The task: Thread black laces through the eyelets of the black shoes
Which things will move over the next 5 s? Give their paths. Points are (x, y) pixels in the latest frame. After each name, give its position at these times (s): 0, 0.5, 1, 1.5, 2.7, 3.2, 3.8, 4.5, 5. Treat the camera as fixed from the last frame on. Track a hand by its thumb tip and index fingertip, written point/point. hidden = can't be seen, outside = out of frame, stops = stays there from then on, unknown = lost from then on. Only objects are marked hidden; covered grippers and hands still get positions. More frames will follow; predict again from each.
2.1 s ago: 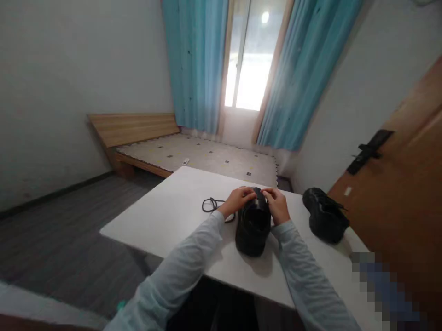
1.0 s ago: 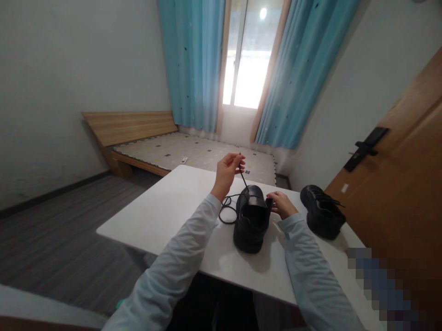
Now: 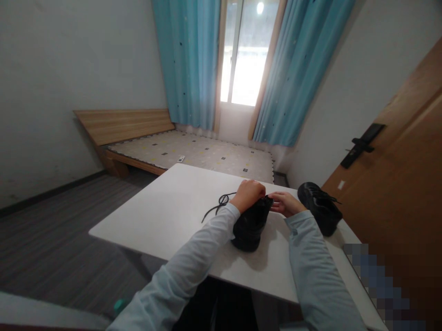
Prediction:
black shoelace: (223, 200) (223, 200) (224, 199) (228, 206) (229, 199) (231, 201) (235, 197) (257, 196) (258, 196)
left hand: (263, 194)/(264, 195) (264, 195)/(265, 194) (265, 193)/(270, 191) (240, 189)/(241, 186) (204, 186)/(204, 184) (203, 160)/(202, 158) (242, 163)/(240, 161) (264, 193)/(263, 190) (266, 195)/(264, 193)
right hand: (268, 198)/(269, 196) (263, 197)/(270, 200) (266, 196)/(272, 199) (273, 193)/(276, 195) (304, 176)/(304, 182) (330, 178)/(328, 185) (308, 174)/(307, 178) (266, 183)/(265, 186) (263, 184)/(263, 186)

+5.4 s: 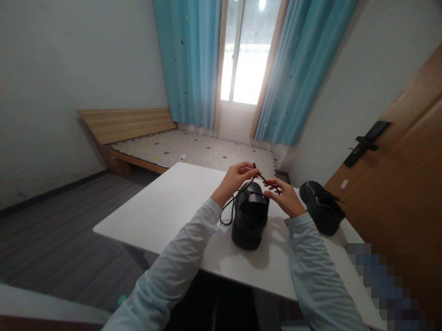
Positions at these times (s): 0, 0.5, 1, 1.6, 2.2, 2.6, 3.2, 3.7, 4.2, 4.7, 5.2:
black shoelace: (251, 182) (249, 175) (253, 172) (253, 168) (260, 151) (261, 137) (262, 137) (266, 146) (240, 175) (229, 191) (228, 197)
left hand: (259, 171)/(256, 173) (261, 153)/(256, 156) (265, 149)/(259, 153) (266, 135)/(262, 137) (275, 97)/(273, 97) (273, 73)/(265, 78) (274, 69)/(268, 76) (288, 92)/(283, 94) (243, 129)/(240, 128) (234, 168)/(233, 168) (240, 187)/(240, 187)
right hand: (262, 191)/(264, 182) (268, 197)/(269, 195) (276, 183)/(279, 182) (264, 197)/(265, 183) (260, 208)/(258, 191) (261, 208)/(260, 191) (260, 208)/(259, 191) (258, 208)/(258, 190) (262, 206)/(261, 182) (257, 189)/(258, 190) (252, 196)/(252, 193)

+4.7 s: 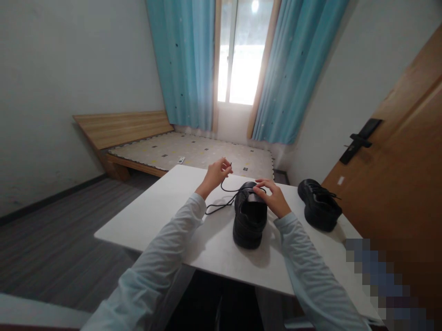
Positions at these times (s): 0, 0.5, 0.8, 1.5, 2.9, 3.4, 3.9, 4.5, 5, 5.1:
black shoelace: (227, 191) (227, 197) (227, 199) (228, 200) (231, 193) (233, 192) (255, 186) (270, 183) (277, 180) (276, 182)
left hand: (231, 169)/(230, 169) (237, 187)/(238, 187) (238, 192)/(239, 191) (240, 192)/(240, 190) (234, 186)/(231, 184) (231, 179)/(229, 176) (240, 182)/(240, 182) (249, 182)/(250, 182) (258, 195)/(266, 197) (256, 196)/(264, 197)
right hand: (254, 188)/(256, 189) (250, 195)/(249, 193) (249, 197)/(248, 193) (251, 191)/(245, 190) (251, 192)/(251, 194) (259, 189)/(258, 192) (277, 177)/(276, 180) (311, 166)/(312, 171) (320, 160)/(322, 165) (318, 161)/(320, 165)

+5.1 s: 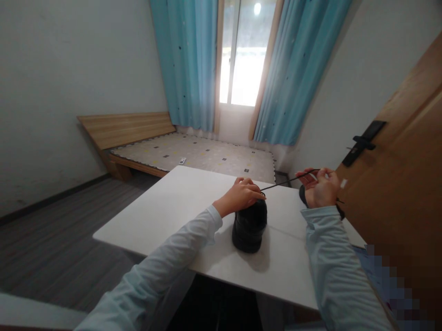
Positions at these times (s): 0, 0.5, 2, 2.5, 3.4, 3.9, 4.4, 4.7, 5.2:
black shoelace: (278, 185) (276, 195) (267, 204) (264, 201) (241, 183) (240, 182) (236, 186) (235, 188) (230, 198)
left hand: (257, 199)/(265, 200) (257, 206)/(260, 202) (257, 205)/(256, 199) (253, 192)/(252, 192) (223, 164)/(225, 169) (225, 163)/(226, 168) (221, 162)/(221, 167) (219, 161)/(219, 166) (240, 192)/(242, 191)
right hand: (321, 164)/(323, 169) (293, 177)/(292, 179) (260, 199)/(261, 201) (261, 194)/(263, 196) (261, 197)/(265, 201) (241, 198)/(250, 199) (243, 202)/(250, 201) stops

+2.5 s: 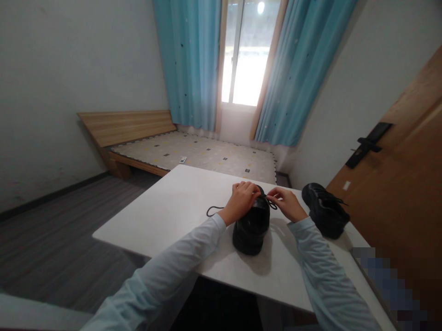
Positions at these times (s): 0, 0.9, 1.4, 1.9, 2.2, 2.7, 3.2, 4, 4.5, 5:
black shoelace: (270, 202) (247, 184) (246, 183) (242, 187) (240, 189) (235, 199) (234, 201) (238, 198) (249, 196) (256, 199)
left hand: (259, 193)/(258, 193) (229, 164)/(230, 169) (231, 163)/(231, 169) (227, 162)/(227, 167) (224, 161)/(224, 166) (245, 194)/(248, 192) (246, 198)/(245, 197) (251, 199)/(247, 195) (253, 211)/(254, 188) (250, 210)/(253, 194)
right hand: (266, 196)/(268, 197) (267, 199)/(271, 202) (247, 199)/(256, 200) (248, 204)/(256, 202) (249, 204)/(257, 203) (248, 203)/(255, 201) (248, 203)/(252, 199) (250, 201)/(250, 202) (255, 198)/(256, 202) (271, 190)/(270, 194)

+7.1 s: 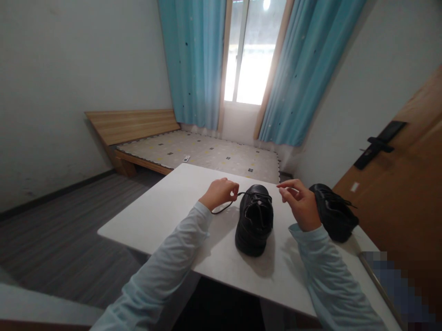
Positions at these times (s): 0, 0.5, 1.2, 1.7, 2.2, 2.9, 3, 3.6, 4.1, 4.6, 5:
black shoelace: (238, 196) (240, 195) (259, 194) (270, 190) (276, 186) (275, 192) (275, 192) (272, 194) stops
left hand: (234, 196)/(236, 195) (247, 187)/(250, 186) (261, 195)/(262, 193) (259, 193)/(264, 192) (266, 206)/(276, 201) (266, 209)/(269, 205) (266, 209)/(269, 205) (266, 208)/(270, 204) (265, 196)/(269, 193) (265, 198)/(267, 197) (268, 197)/(267, 197)
right hand: (280, 188)/(279, 188) (272, 191)/(270, 186) (265, 194)/(265, 197) (282, 186)/(283, 187) (294, 184)/(298, 186) (276, 194)/(278, 197) (275, 194)/(277, 198) (272, 198)/(278, 199) (271, 198)/(275, 201) stops

